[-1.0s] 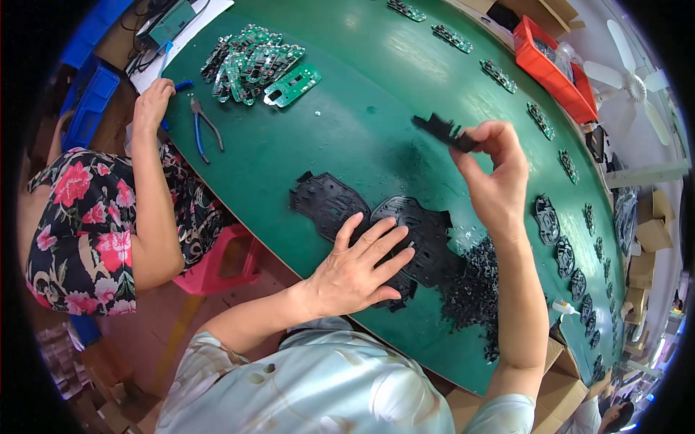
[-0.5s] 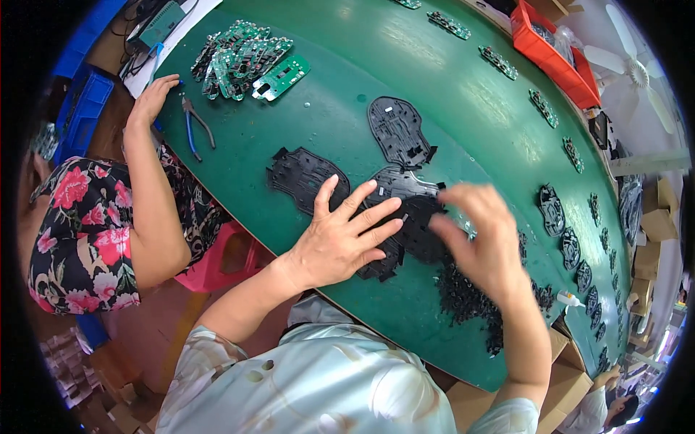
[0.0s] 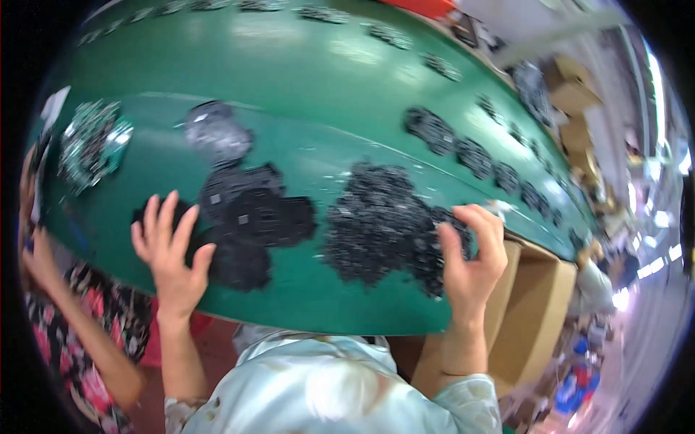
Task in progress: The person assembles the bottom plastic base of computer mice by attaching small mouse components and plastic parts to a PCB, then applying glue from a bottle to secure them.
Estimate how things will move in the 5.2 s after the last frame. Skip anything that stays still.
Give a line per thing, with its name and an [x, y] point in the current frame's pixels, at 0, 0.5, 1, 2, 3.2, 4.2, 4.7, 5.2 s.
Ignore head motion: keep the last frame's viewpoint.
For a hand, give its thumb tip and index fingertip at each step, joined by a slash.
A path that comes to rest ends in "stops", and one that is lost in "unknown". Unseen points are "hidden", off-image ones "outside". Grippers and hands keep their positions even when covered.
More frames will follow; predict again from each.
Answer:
small white glue bottle: [500, 207] [530, 194] hidden [240, 68] [216, 84] [217, 84] [200, 133] [194, 216]
left hand: [209, 243]/[190, 209] [210, 226]/[199, 198] [216, 226]/[201, 210] [212, 237]/[198, 221] unknown
right hand: [440, 228]/[457, 211] [520, 191]/[522, 186] unknown

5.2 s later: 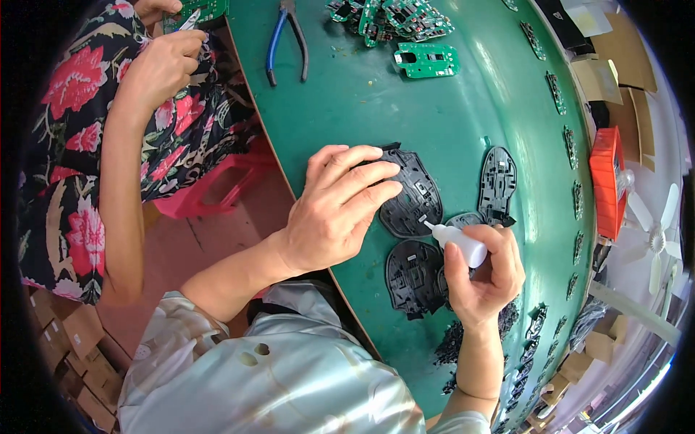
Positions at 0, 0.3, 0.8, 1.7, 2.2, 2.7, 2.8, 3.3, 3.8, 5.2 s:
small white glue bottle: [459, 244] [456, 244] [474, 250] [481, 245] [477, 243] [474, 239] [476, 241] [441, 291] [409, 272] [465, 300]
left hand: [377, 199]/[393, 186] [383, 201]/[395, 188] [377, 199]/[388, 186] [365, 192]/[377, 180] unknown
right hand: [446, 241]/[468, 228] [445, 240]/[466, 229] [463, 249]/[484, 238] [472, 242]/[491, 234] [467, 240]/[486, 232] [463, 236]/[482, 228] [465, 236]/[483, 229] [430, 290]/[455, 278] [399, 270]/[421, 259] [454, 295]/[479, 292]

